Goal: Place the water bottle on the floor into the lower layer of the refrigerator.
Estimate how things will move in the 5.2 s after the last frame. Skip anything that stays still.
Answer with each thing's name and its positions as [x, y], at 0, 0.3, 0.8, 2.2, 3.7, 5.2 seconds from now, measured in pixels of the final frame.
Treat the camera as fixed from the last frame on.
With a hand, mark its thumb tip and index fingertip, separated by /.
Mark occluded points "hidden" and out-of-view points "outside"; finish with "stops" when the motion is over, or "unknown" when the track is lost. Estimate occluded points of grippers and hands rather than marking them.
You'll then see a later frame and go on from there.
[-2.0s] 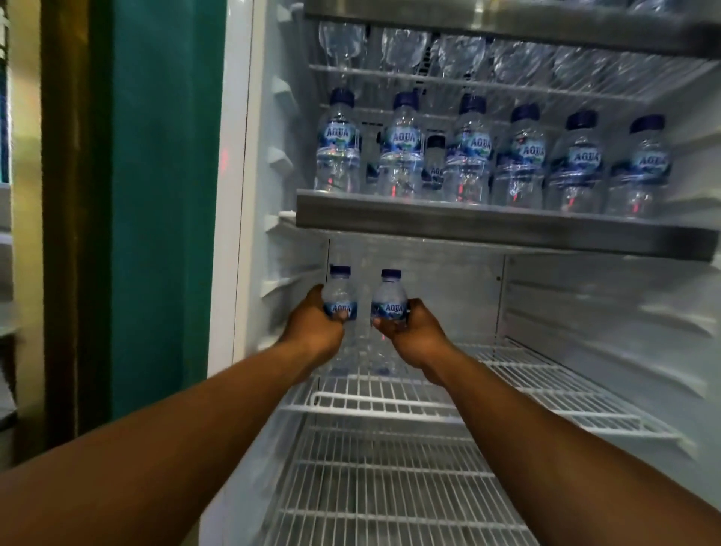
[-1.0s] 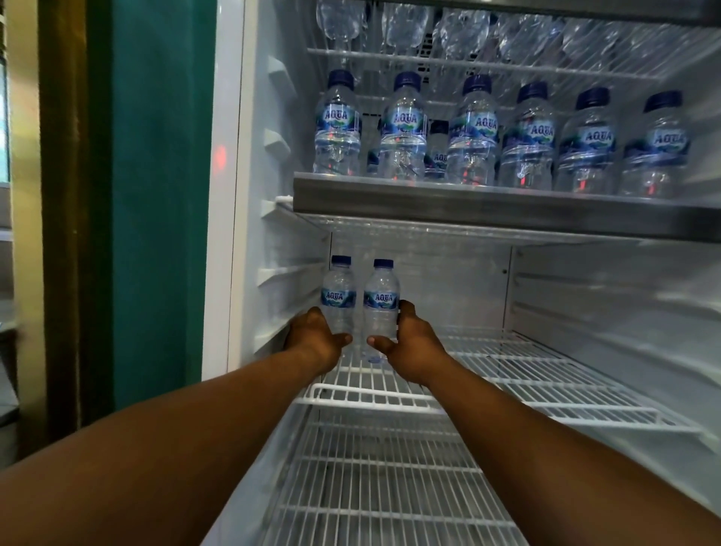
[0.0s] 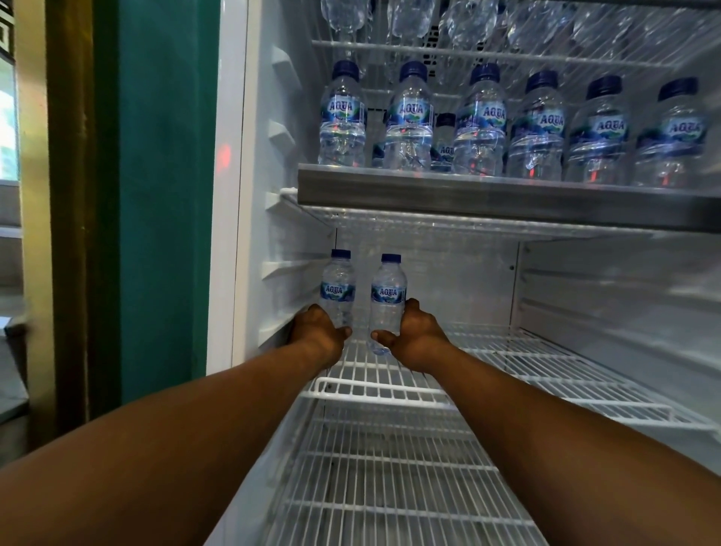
small Aqua water bottle with blue cap: hidden hidden hidden hidden [349, 303] [395, 320]
small Aqua water bottle with blue cap: hidden hidden hidden hidden [568, 319] [464, 288]
left hand: [349, 327]/[331, 316] [351, 329]/[334, 320] [349, 351]/[342, 343] outside [354, 235]/[337, 237] [418, 343]/[379, 288]
right hand: [374, 333]/[399, 308] [375, 333]/[396, 308] [382, 346]/[402, 325] outside [492, 301]/[500, 286] [419, 311]/[426, 294]

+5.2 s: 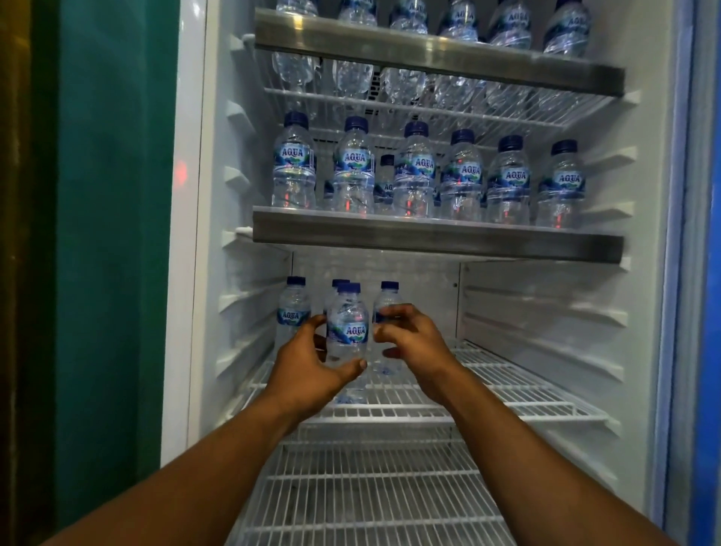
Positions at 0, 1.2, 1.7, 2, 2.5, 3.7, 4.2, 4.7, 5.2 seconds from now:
small Aqua water bottle with blue cap: [348, 341] [387, 325] stops
small Aqua water bottle with blue cap: [388, 326] [429, 327] stops
left hand: [367, 363]/[331, 314] [357, 378]/[348, 345] [356, 377]/[347, 342] [353, 376]/[344, 344] [353, 377]/[344, 344] [347, 376]/[351, 352] outside unknown
right hand: [368, 333]/[375, 317] [415, 339]/[429, 327] [397, 301]/[408, 275] [380, 311]/[395, 297] [381, 320]/[395, 305] [379, 344]/[385, 337] outside unknown

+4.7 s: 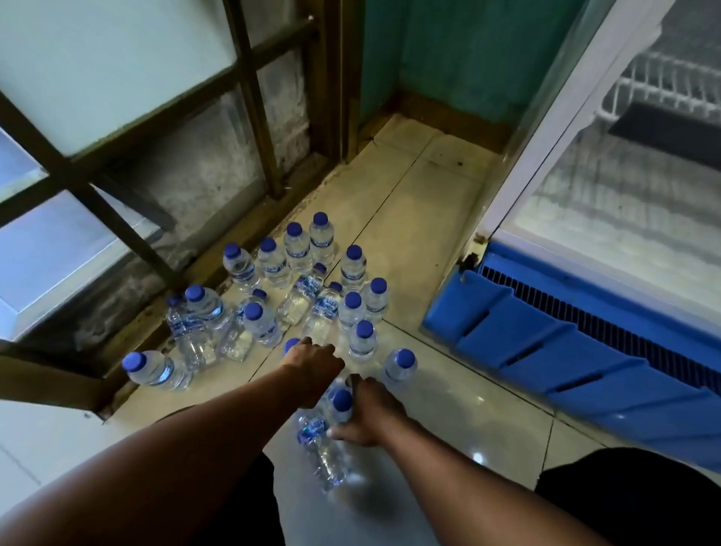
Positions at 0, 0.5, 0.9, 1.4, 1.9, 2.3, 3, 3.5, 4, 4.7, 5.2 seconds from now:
small Aqua water bottle with blue cap: [341, 410] [369, 386] outside hidden hidden hidden hidden hidden hidden hidden hidden
left hand: [306, 393]/[330, 365] [338, 374]/[359, 342] [605, 242]/[619, 161] unknown
right hand: [329, 433]/[347, 385] [365, 394]/[377, 360] outside unknown

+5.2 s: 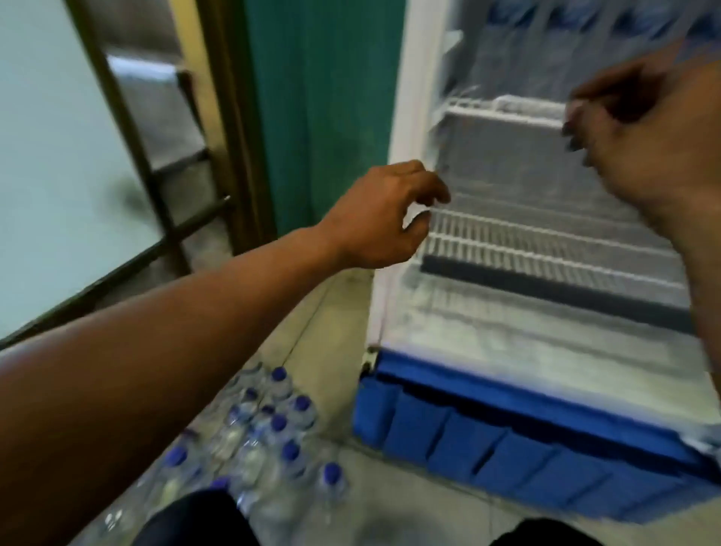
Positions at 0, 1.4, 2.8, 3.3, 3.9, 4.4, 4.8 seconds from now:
small Aqua water bottle with blue cap: [223, 491] [189, 435] outside outside outside [518, 7] [513, 12]
small Aqua water bottle with blue cap: hidden [289, 474] [606, 15] [610, 10] [609, 17] [608, 17] [601, 18]
left hand: [423, 215]/[441, 201] [235, 437]/[228, 390] [563, 11]/outside [538, 68]/[524, 6] [552, 65]/[517, 24] [530, 60]/[501, 30] [512, 71]/[495, 44]
right hand: [580, 101]/[573, 97] [258, 476]/[285, 453] [558, 54]/[609, 6] [562, 58]/[605, 18] [568, 49]/[612, 18] [566, 53]/[615, 17] [559, 72]/[609, 20]

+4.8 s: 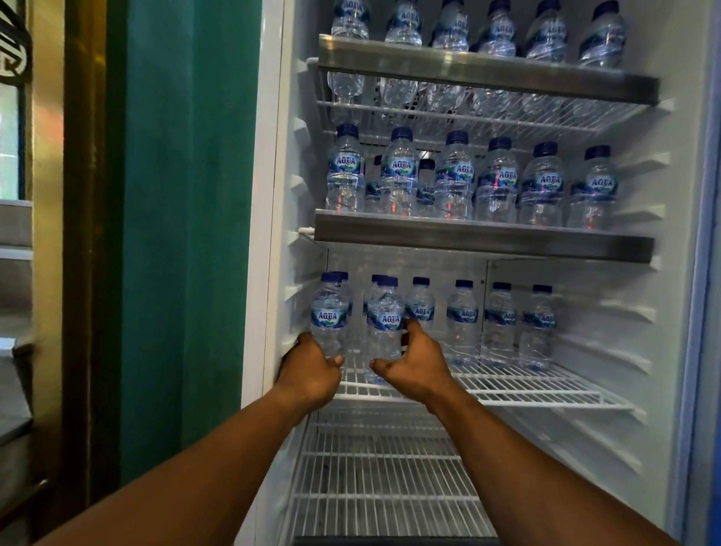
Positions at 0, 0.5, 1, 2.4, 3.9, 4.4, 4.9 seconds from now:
small Aqua water bottle with blue cap: hidden hidden hidden outside [431, 330] stops
small Aqua water bottle with blue cap: hidden hidden hidden outside [487, 334] [487, 332] [481, 333]
left hand: [339, 356]/[325, 336] [338, 362]/[322, 341] [273, 496]/[288, 441] outside [447, 334]/[420, 305] [449, 365]/[422, 351] [447, 361]/[422, 350]
right hand: [370, 360]/[391, 326] [362, 364]/[386, 330] [329, 431]/[333, 407] outside [474, 339]/[482, 313] [459, 358]/[482, 332] [457, 357]/[483, 332]

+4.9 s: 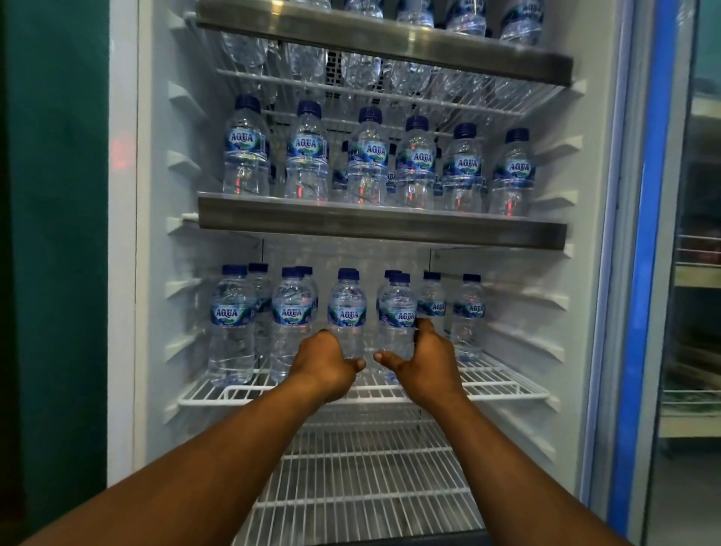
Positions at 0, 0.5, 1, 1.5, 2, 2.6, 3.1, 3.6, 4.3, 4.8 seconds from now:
small Aqua water bottle with blue cap: hidden hidden hidden hidden outside outside outside outside [483, 324] [450, 326]
small Aqua water bottle with blue cap: hidden hidden hidden hidden hidden hidden hidden outside [318, 406] [421, 399]
left hand: [365, 357]/[343, 346] [359, 362]/[342, 351] [356, 362]/[336, 348] [158, 507]/[163, 484] outside outside outside outside [364, 358]/[342, 325] [435, 373]/[412, 344]
right hand: [376, 352]/[406, 324] [379, 354]/[409, 325] [379, 358]/[409, 328] [256, 509]/[260, 511] outside outside outside outside [491, 286]/[473, 290] [430, 328]/[448, 302]

